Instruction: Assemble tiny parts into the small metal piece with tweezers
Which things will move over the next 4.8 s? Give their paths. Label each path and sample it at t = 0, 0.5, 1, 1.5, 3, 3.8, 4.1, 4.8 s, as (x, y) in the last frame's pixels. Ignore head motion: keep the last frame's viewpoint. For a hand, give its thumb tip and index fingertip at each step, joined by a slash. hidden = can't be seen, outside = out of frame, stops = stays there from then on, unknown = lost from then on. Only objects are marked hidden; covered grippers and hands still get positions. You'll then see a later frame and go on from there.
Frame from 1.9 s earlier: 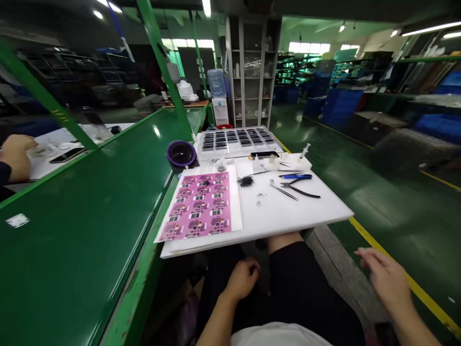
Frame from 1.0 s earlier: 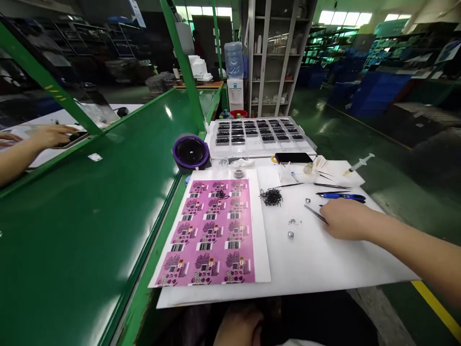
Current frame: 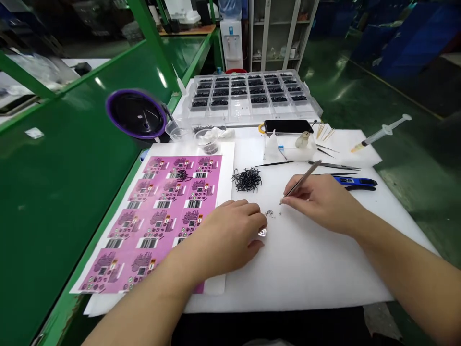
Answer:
silver metal tweezers: (301, 182) (308, 192) (305, 190) (305, 190) (304, 190) (310, 192) (326, 210) (323, 210)
small silver metal piece: (262, 232) (258, 225) (259, 224) (258, 223) (258, 224) (259, 221) (261, 214) (262, 215)
left hand: (259, 238)/(263, 233) (254, 228)/(253, 227) (254, 226)/(256, 224) (255, 226)/(257, 223) (254, 226)/(256, 225) (258, 224)/(260, 222) (261, 219)/(266, 215) (260, 219)/(267, 213)
right hand: (283, 199)/(285, 200) (280, 203)/(279, 203) (279, 203)/(278, 203) (279, 203)/(279, 203) (279, 203)/(279, 204) (280, 204)/(281, 205) (279, 219)/(280, 216) (278, 218)/(278, 216)

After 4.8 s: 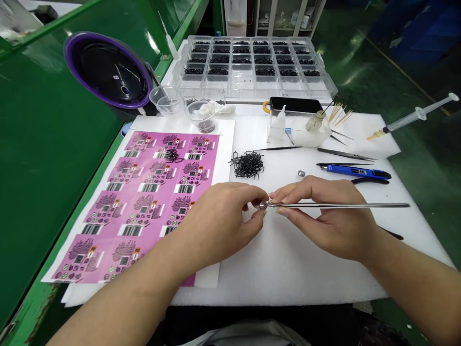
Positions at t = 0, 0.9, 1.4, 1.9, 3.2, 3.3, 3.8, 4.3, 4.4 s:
silver metal tweezers: (335, 205) (358, 221) (350, 225) (341, 182) (314, 187) (314, 187) (350, 181) (340, 192) (342, 191)
left hand: (261, 211)/(269, 204) (270, 211)/(286, 198) (267, 202)/(283, 195) (266, 198)/(277, 198) (265, 203)/(266, 192) (267, 204)/(263, 194) (270, 211)/(271, 208) (268, 215)/(274, 211) (267, 215)/(275, 211)
right hand: (283, 212)/(284, 209) (288, 212)/(289, 209) (286, 214)/(286, 213) (293, 192)/(295, 187) (286, 199)/(284, 200) (286, 200)/(285, 201) (292, 199)/(291, 194) (284, 210)/(284, 204) (285, 211)/(284, 205)

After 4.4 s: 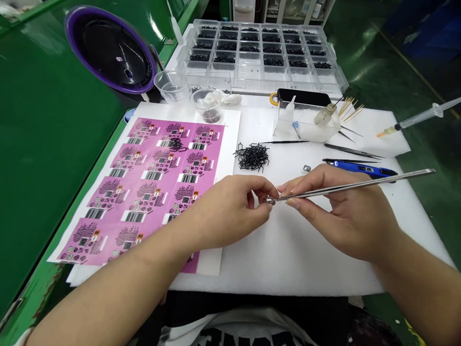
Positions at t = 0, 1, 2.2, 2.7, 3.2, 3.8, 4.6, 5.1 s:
silver metal tweezers: (352, 185) (354, 196) (369, 195) (369, 194) (398, 174) (319, 181) stops
left hand: (271, 207)/(279, 204) (272, 203)/(286, 199) (281, 203)/(288, 211) (282, 205)/(288, 211) (278, 203)/(286, 208) (275, 196)/(282, 194) stops
right hand: (291, 204)/(290, 198) (291, 205)/(292, 199) (294, 210)/(296, 200) (294, 210)/(297, 203) (311, 192)/(319, 182) (292, 194)/(290, 194) (291, 195)/(291, 194) (288, 195)/(288, 194)

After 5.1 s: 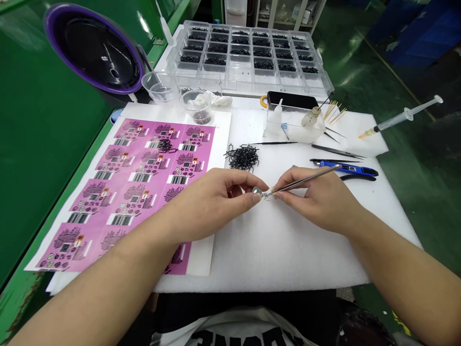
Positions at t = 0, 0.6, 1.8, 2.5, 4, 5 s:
silver metal tweezers: (303, 181) (303, 180) (313, 175) (345, 182) (349, 202) (301, 168)
left hand: (264, 194)/(270, 193) (266, 195)/(268, 194) (266, 199)/(270, 197) (269, 204)/(271, 202) (264, 199)/(273, 203) (265, 197)/(268, 193)
right hand: (277, 194)/(276, 193) (278, 194)/(278, 193) (282, 191)/(282, 190) (282, 199)/(285, 195) (278, 205)/(282, 200) (301, 169)/(301, 177)

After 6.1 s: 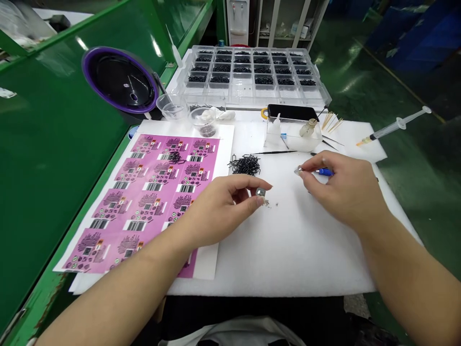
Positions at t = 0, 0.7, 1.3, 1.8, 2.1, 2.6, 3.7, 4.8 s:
silver metal tweezers: (304, 168) (286, 168) (274, 167) (292, 168) (315, 169) (314, 173) (309, 176) (295, 171)
small silver metal piece: (260, 192) (234, 173) (244, 179) (245, 180) (254, 186) (254, 185) (253, 185) (241, 195)
small black U-shaped clip: hidden hidden hidden hidden (259, 171) (257, 180) (254, 180) (269, 162)
left hand: (266, 198)/(270, 190) (239, 179)/(249, 170) (249, 183)/(257, 177) (254, 184)/(260, 178) (262, 192)/(268, 185) (261, 191)/(269, 188) (259, 191)/(266, 183) (239, 194)/(252, 177)
right hand: (304, 177)/(302, 175) (259, 173)/(261, 177) (283, 174)/(279, 178) (277, 160)/(273, 159) (264, 175)/(261, 170) (262, 178)/(258, 175) (261, 179)/(255, 178) (270, 157)/(267, 157)

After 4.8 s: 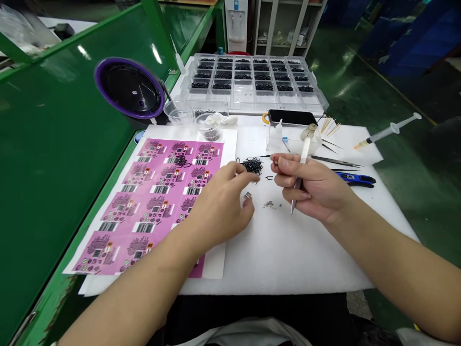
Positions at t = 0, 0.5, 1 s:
silver metal tweezers: (300, 173) (287, 191) (303, 161)
small black U-shaped clip: (275, 164) (260, 179) (204, 180)
left hand: (246, 196)/(258, 179) (253, 181)/(262, 179) (197, 187)/(203, 185)
right hand: (276, 160)/(273, 160) (263, 177)/(263, 188) (291, 140)/(282, 165)

